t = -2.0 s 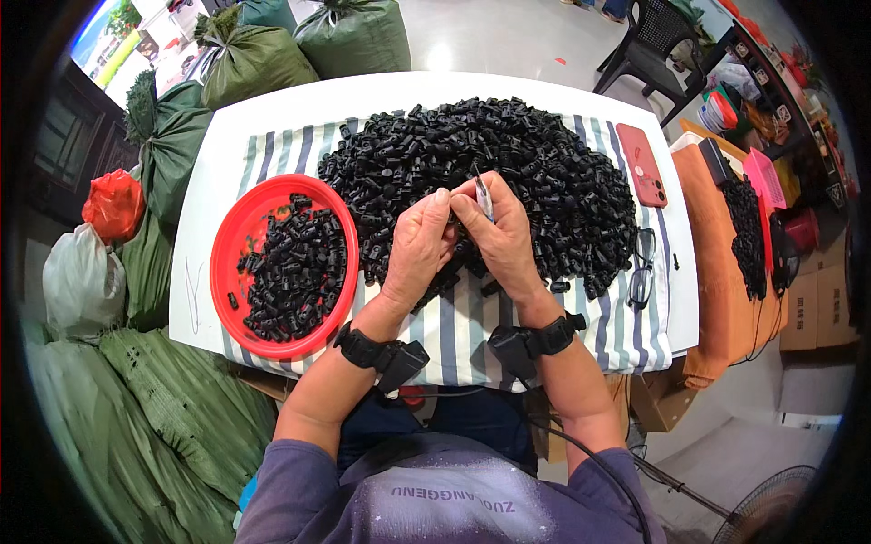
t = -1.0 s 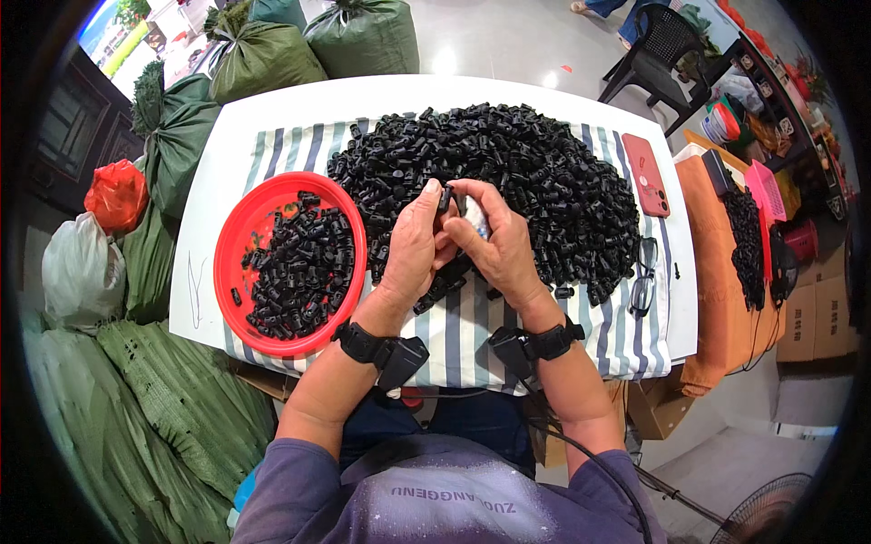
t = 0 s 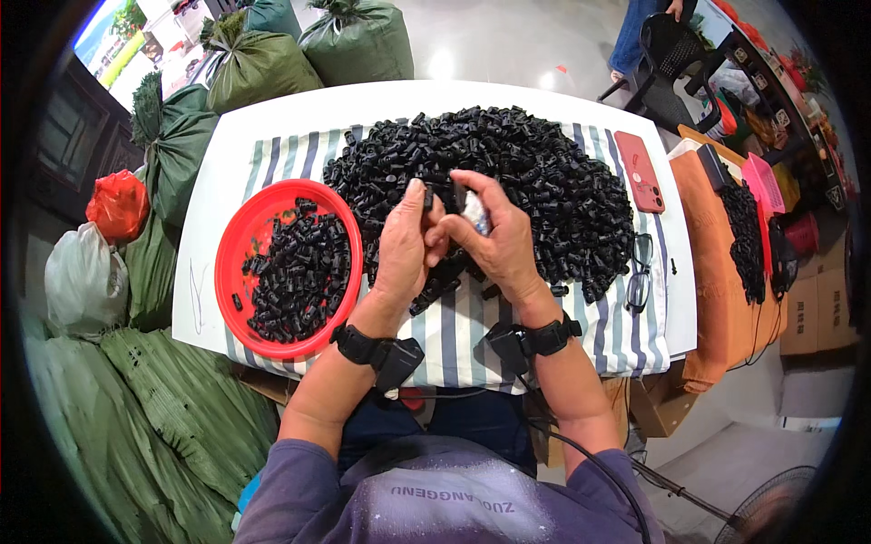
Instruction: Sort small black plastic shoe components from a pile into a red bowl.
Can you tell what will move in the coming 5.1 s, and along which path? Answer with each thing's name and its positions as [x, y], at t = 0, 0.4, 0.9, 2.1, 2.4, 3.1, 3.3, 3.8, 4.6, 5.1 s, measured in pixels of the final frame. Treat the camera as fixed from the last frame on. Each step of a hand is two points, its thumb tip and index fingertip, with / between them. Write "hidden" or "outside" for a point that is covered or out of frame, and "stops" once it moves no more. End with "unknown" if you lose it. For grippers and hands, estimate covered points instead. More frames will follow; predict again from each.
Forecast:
small knife with white wrapped handle: [472, 208] [488, 194] [485, 197] [480, 206] [485, 200] [493, 196] [490, 196] [451, 218] [481, 204] [483, 199]
small black plastic shoe component: [427, 197] [310, 212] hidden hidden hidden hidden hidden hidden hidden hidden
small black plastic shoe component: hidden hidden hidden [454, 208] [455, 207] [458, 214] [447, 207] [435, 199] [449, 204] [453, 205]
left hand: [413, 183]/[433, 214] [306, 212]/[323, 223] [400, 167]/[418, 188] [437, 185]/[466, 209] [440, 187]/[474, 203] [443, 189]/[470, 218] [439, 189]/[458, 218] [419, 184]/[442, 206] [433, 186]/[455, 214] [435, 186]/[462, 208]
right hand: [442, 219]/[459, 178] [477, 198]/[496, 194] [471, 203]/[491, 201] [453, 218]/[455, 201] [458, 208]/[458, 204] [467, 198]/[461, 204] [466, 197]/[460, 196] [439, 227]/[445, 181] [452, 211]/[456, 196] [458, 208]/[454, 203]

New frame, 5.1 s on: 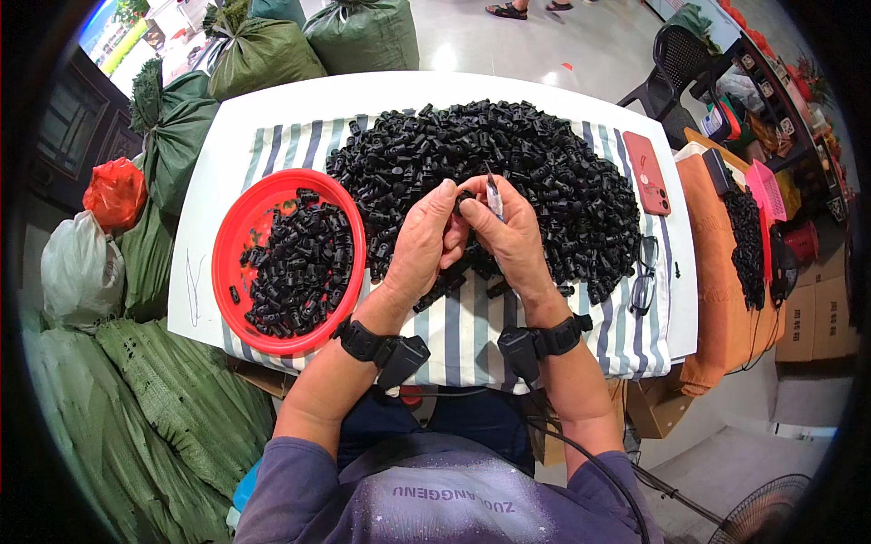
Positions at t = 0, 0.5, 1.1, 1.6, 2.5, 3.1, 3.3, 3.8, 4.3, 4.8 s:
small knife with white wrapped handle: [493, 196] [500, 195] [498, 200] [498, 198] [461, 211] [459, 214] [459, 211] [492, 202] [499, 202] [528, 182]
small black plastic shoe component: [461, 201] [465, 205] [465, 206] [466, 202] [444, 197] [443, 196] [443, 197] [460, 200] [465, 202] [346, 188]
left hand: [445, 181]/[471, 204] [451, 192]/[477, 202] [453, 190]/[471, 220] [454, 187]/[472, 223] [430, 180]/[449, 203] [430, 182]/[453, 204] [430, 183]/[453, 205] [447, 184]/[470, 214] [454, 185]/[478, 216] [341, 182]/[360, 198]
right hand: [467, 204]/[463, 199] [473, 199]/[469, 202] [472, 200]/[476, 207] [468, 203]/[474, 204] [447, 220]/[456, 178] [443, 222]/[454, 185] [443, 220]/[454, 186] [462, 204]/[464, 197] [468, 199]/[475, 203] [514, 178]/[526, 174]

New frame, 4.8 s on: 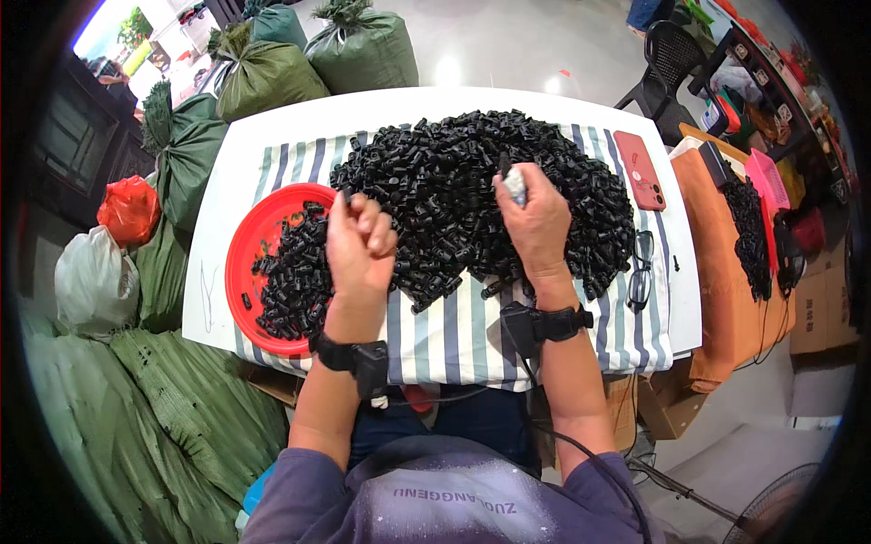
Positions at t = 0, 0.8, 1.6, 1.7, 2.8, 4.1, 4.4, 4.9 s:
small knife with white wrapped handle: [514, 184] [506, 186] [492, 194] stops
small black plastic shoe component: hidden [473, 192] [462, 212] [461, 212] [461, 212] [459, 204] stops
left hand: [341, 193]/[358, 207] [456, 189]/[474, 203] [447, 195]/[480, 199] [446, 195]/[479, 199] [450, 194]/[482, 199] [442, 189]/[466, 207] [444, 194]/[464, 212] [444, 197]/[462, 211]
right hand: [501, 181]/[513, 176] [482, 186]/[477, 193] [470, 196]/[461, 200] [468, 196]/[460, 200] [469, 198]/[462, 202] [463, 202]/[456, 192] stops

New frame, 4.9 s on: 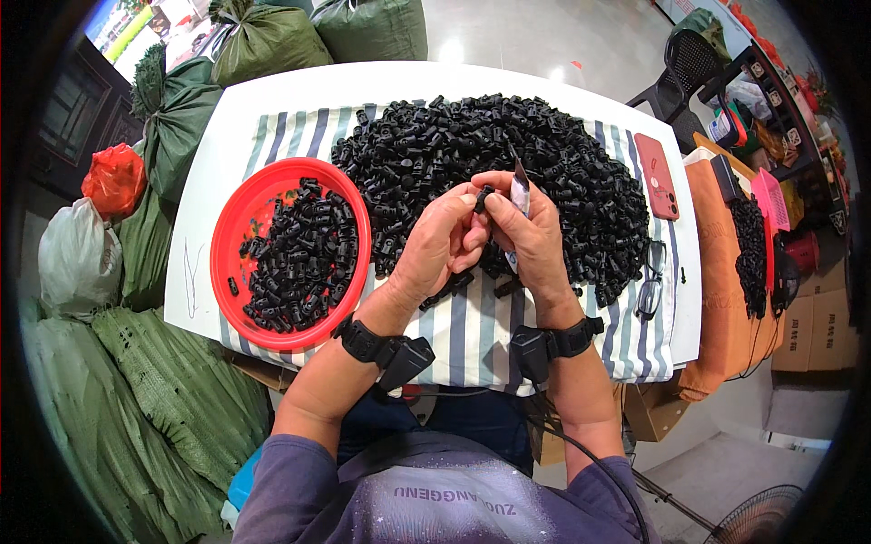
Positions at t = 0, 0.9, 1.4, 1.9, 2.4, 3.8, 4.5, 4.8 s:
small knife with white wrapped handle: [520, 189] [485, 202] [474, 207] [471, 210] [475, 203] [485, 200] [518, 192] [535, 188]
small black plastic shoe component: [483, 197] [458, 184] [461, 185] [458, 190] [459, 189] hidden hidden hidden
left hand: [468, 188]/[486, 204] [447, 175]/[462, 204] [446, 174]/[464, 194] [443, 175]/[464, 194] [446, 178]/[469, 193] [373, 163]/[390, 179] [443, 168]/[455, 196] [481, 189]/[492, 199]
right hand: [495, 197]/[478, 182] [472, 208]/[479, 174] [461, 214]/[474, 171] [458, 216]/[469, 177] [459, 211]/[469, 179] [475, 212]/[498, 205] [484, 203]/[501, 200] [506, 183]/[502, 190]

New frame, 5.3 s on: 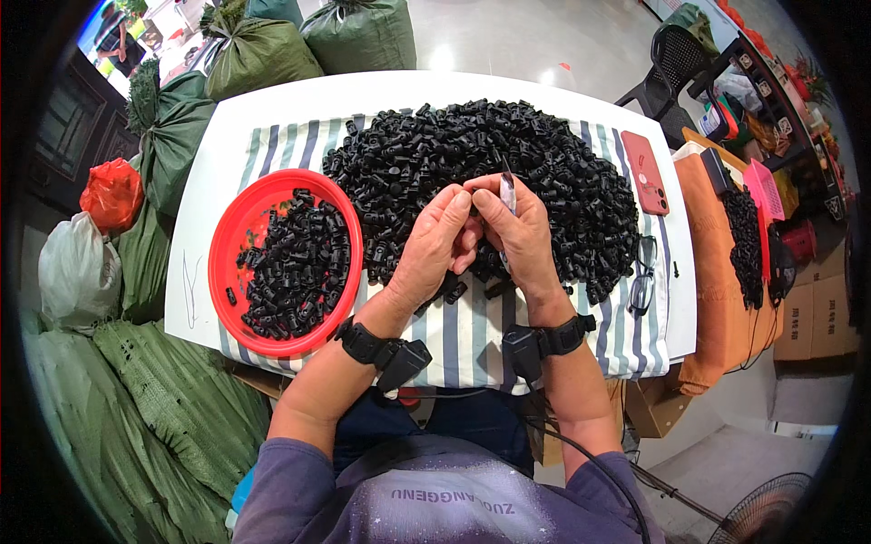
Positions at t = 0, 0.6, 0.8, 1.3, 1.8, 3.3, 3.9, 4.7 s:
left hand: [461, 191]/[486, 200] [460, 189]/[491, 189] [460, 188]/[483, 204] [458, 189]/[489, 199] [449, 185]/[475, 212] [446, 183]/[469, 208] [449, 184]/[474, 214] [457, 187]/[485, 213]
right hand: [482, 192]/[471, 192] [488, 189]/[470, 193] [490, 189]/[474, 197] [477, 197]/[472, 200] [486, 190]/[473, 188] [467, 203]/[471, 189] [471, 196]/[473, 200] [474, 201]/[474, 199]

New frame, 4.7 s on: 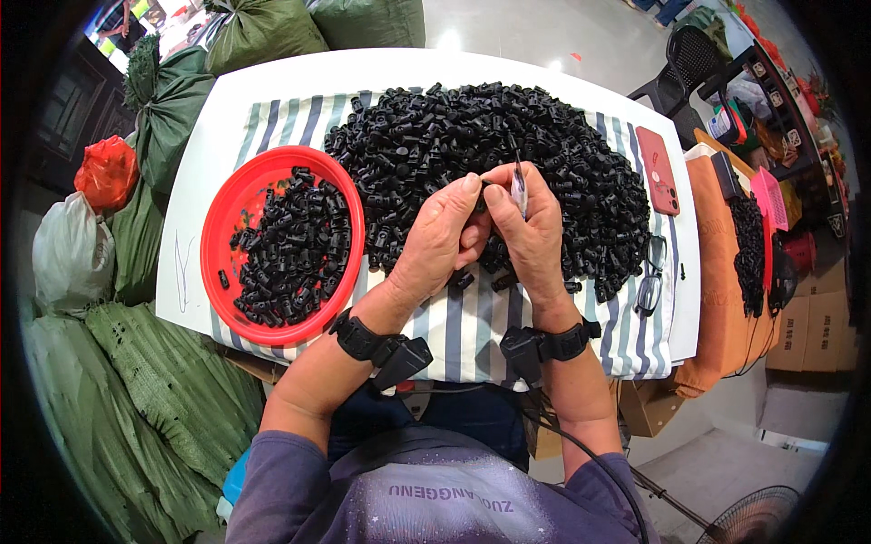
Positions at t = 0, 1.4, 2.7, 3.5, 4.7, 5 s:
small knife with white wrapped handle: [519, 188] [517, 185] [477, 201] [478, 198] [505, 188] [513, 185]
small black plastic shoe component: [482, 196] [473, 188] [461, 178] [464, 178] [474, 191] [481, 195]
left hand: [470, 173]/[499, 202] [459, 168]/[478, 203] [444, 166]/[473, 181] [446, 166]/[473, 182] [467, 174]/[492, 198] [471, 175]/[495, 201]
right hand: [487, 188]/[487, 186] [491, 187]/[484, 173] [458, 212]/[471, 165] [457, 208]/[472, 167] [480, 185]/[481, 190] [484, 184]/[487, 187]

